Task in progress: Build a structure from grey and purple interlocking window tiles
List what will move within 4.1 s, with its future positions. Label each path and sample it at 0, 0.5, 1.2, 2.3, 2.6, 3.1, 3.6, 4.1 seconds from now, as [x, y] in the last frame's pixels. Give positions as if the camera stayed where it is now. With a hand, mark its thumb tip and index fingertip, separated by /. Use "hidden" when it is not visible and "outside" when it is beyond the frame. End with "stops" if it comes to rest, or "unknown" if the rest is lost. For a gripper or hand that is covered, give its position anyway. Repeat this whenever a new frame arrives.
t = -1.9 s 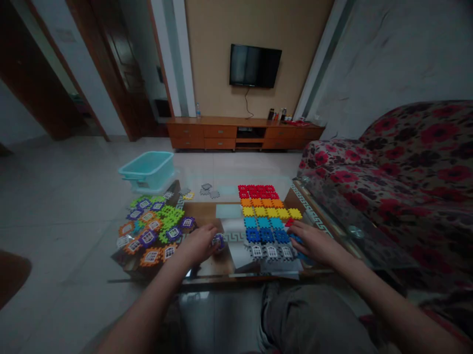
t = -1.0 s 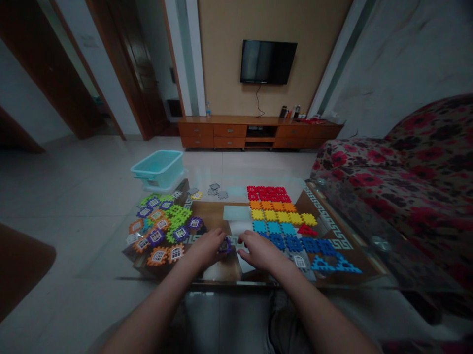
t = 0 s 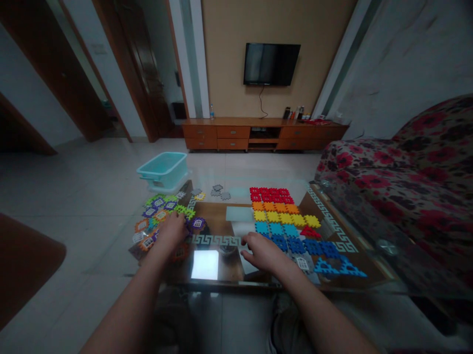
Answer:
grey window tile: [217, 188] [217, 188] [217, 188] [218, 191] [218, 192] [226, 200] [235, 215] [222, 222]
plain grey interlocking tile: [215, 194] [215, 194] [215, 194] hidden hidden [226, 209] [237, 220] [247, 219]
left hand: [182, 225]/[184, 221] [200, 223]/[196, 218] [233, 210]/[229, 203] [228, 201]/[231, 198] [227, 196]/[228, 197] [221, 200]/[223, 205] [231, 214]/[233, 222] [225, 215]/[217, 216]
right hand: [244, 252]/[243, 249] [244, 252]/[244, 247] [243, 247]/[241, 242] [246, 245]/[244, 241] [245, 244]/[243, 240] [242, 235]/[241, 229] [239, 226]/[242, 226] [247, 222]/[252, 219]

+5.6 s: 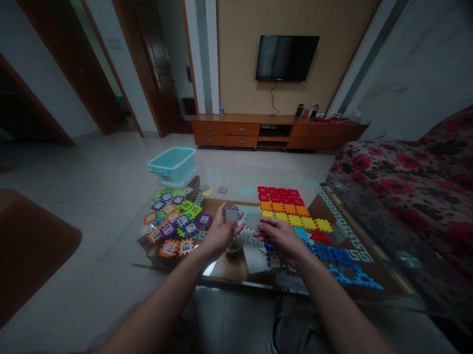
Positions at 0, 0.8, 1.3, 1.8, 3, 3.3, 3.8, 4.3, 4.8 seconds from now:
grey window tile: [233, 214] [246, 224] [246, 227] [247, 228] [243, 233] [253, 218] [246, 216] [247, 220] [251, 220]
plain grey interlocking tile: [252, 221] [251, 225] [250, 228] [251, 229] [247, 234] [255, 219] [260, 215] [250, 221] [254, 220]
left hand: [236, 221]/[227, 202] [251, 236]/[252, 213] [250, 238]/[252, 216] [252, 239]/[254, 215] [249, 243]/[256, 220] [246, 222]/[245, 210] [244, 219]/[240, 214] [247, 222]/[242, 217] [254, 236]/[250, 209]
right hand: [257, 225]/[258, 221] [252, 228]/[252, 224] [253, 228]/[249, 225] [252, 229]/[249, 226] [248, 234]/[251, 238] [259, 222]/[259, 229] [263, 217]/[262, 221] [254, 223]/[251, 226] [258, 223]/[254, 225]

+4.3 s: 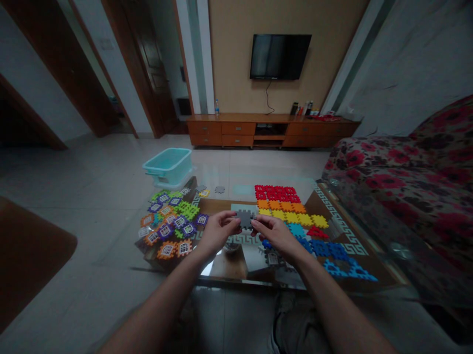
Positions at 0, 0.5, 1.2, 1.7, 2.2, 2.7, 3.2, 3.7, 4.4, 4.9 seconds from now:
grey window tile: [244, 218] [248, 219] [245, 225] [245, 226] [245, 227] [245, 228] [241, 215] [242, 215] stops
left hand: [243, 220]/[239, 216] [251, 234]/[247, 208] [245, 235]/[250, 214] [247, 236]/[251, 214] [250, 238]/[252, 217] [250, 236]/[250, 216] [245, 222]/[242, 209] [246, 222]/[242, 208] [246, 222]/[242, 208] [237, 212]/[240, 209]
right hand: [251, 222]/[248, 225] [254, 221]/[252, 223] [249, 228]/[245, 220] [249, 227]/[245, 223] [249, 228]/[245, 226] [250, 226]/[245, 228] [246, 230]/[246, 218] [247, 228]/[249, 218] [250, 227]/[250, 222] [252, 226]/[252, 223]

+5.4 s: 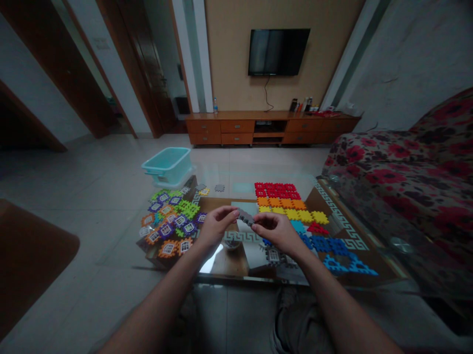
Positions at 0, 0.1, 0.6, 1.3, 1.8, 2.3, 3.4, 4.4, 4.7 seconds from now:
grey window tile: [245, 216] [245, 216] [246, 216] [249, 213] [248, 217] [247, 218] [246, 223] [249, 236] [249, 245]
plain grey interlocking tile: [247, 217] [247, 217] [248, 217] [250, 212] [249, 215] [248, 216] [247, 221] [249, 235] [250, 244]
left hand: [238, 213]/[238, 210] [238, 213]/[238, 210] [239, 214]/[238, 212] [237, 213]/[236, 211] [240, 224]/[241, 224] [240, 225]/[241, 225] [237, 229]/[238, 231] [241, 243]/[242, 247] [239, 252]/[240, 254]
right hand: [251, 227]/[251, 223] [251, 227]/[251, 224] [254, 224]/[255, 221] [256, 222]/[259, 217] [256, 224]/[258, 217] [255, 226]/[256, 219] [254, 231]/[254, 222] [260, 240]/[258, 231] [257, 245]/[254, 231]

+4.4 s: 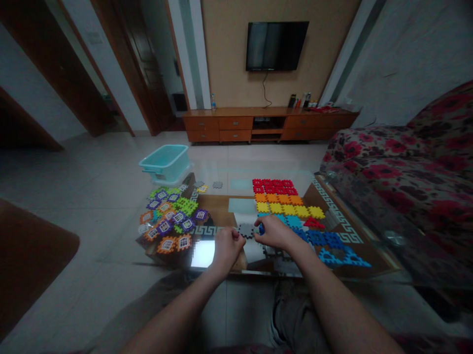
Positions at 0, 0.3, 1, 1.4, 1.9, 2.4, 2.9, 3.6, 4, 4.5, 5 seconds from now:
grey window tile: [246, 231] [247, 240] [247, 244] [248, 245] [250, 249] [251, 250] hidden hidden hidden hidden hidden
plain grey interlocking tile: [247, 230] [248, 239] [247, 242] [247, 243] [250, 246] stops
left hand: [239, 238]/[239, 242] [237, 247]/[238, 249] [238, 253]/[239, 256] [240, 254]/[240, 257] [244, 262]/[246, 244] [246, 260]/[246, 245] stops
right hand: [257, 235]/[255, 226] [254, 240]/[252, 227] [251, 254]/[253, 237] [253, 254]/[253, 238] [256, 257]/[256, 241] [254, 260]/[256, 242] [268, 232]/[266, 227] [267, 232]/[264, 230] stops

